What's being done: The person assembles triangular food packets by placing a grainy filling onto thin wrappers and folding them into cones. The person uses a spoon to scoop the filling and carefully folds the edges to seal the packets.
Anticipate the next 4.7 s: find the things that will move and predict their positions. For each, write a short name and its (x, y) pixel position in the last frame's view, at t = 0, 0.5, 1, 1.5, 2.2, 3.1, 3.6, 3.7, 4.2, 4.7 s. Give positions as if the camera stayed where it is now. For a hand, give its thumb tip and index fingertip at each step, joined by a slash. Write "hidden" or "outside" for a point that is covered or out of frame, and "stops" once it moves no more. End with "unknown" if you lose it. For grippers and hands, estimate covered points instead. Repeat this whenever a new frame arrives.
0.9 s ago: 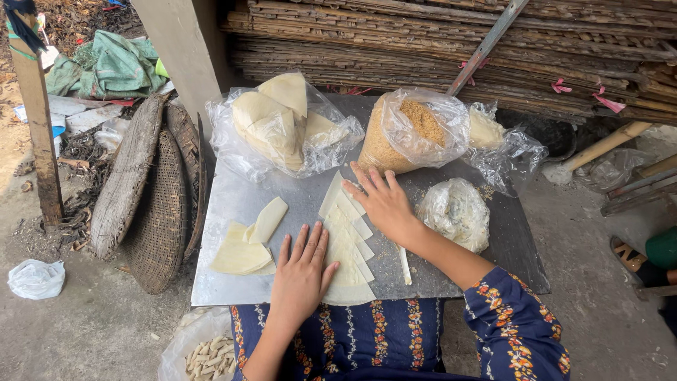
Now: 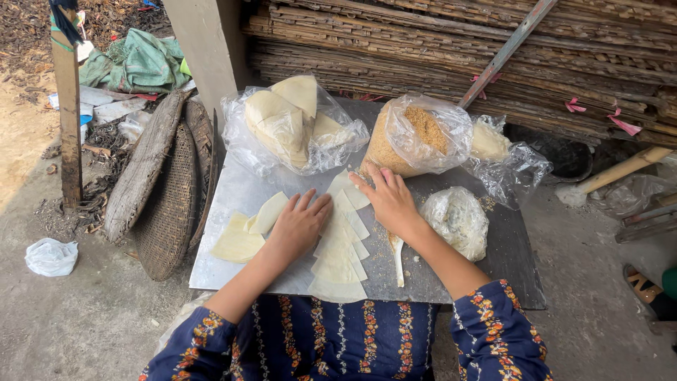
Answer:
left hand: (327, 219)/(339, 190) (325, 221)/(339, 203) (316, 220)/(327, 198) (312, 218)/(324, 193) (326, 196)/(338, 170) (308, 176)/(315, 175) (311, 178)/(318, 174) (311, 180)/(317, 174) (321, 196)/(329, 186) (325, 299)/(332, 285)
right hand: (375, 194)/(343, 167) (354, 225)/(317, 215) (344, 189)/(332, 155) (350, 194)/(325, 184) (350, 203)/(327, 203) (348, 175)/(332, 140) (348, 170)/(325, 143) (357, 177)/(337, 138) (452, 284)/(451, 246) (483, 302)/(475, 267)

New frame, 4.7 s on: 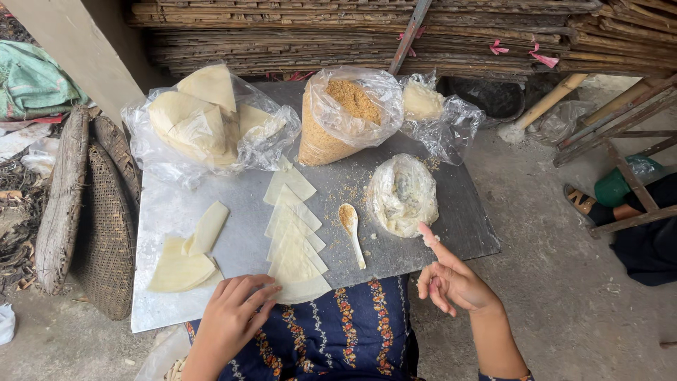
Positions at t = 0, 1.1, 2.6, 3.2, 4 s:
white plastic spoon: (352, 234) (351, 229) (322, 270) (318, 276) (361, 237)
left hand: (272, 302)/(277, 286) (266, 322)/(268, 308) (274, 308)/(271, 299) (278, 311)/(272, 304) (280, 308)/(280, 290)
right hand: (434, 261)/(423, 227) (359, 261)/(355, 247) (343, 257)/(334, 256) (343, 271)/(336, 269) (374, 247)/(378, 232)

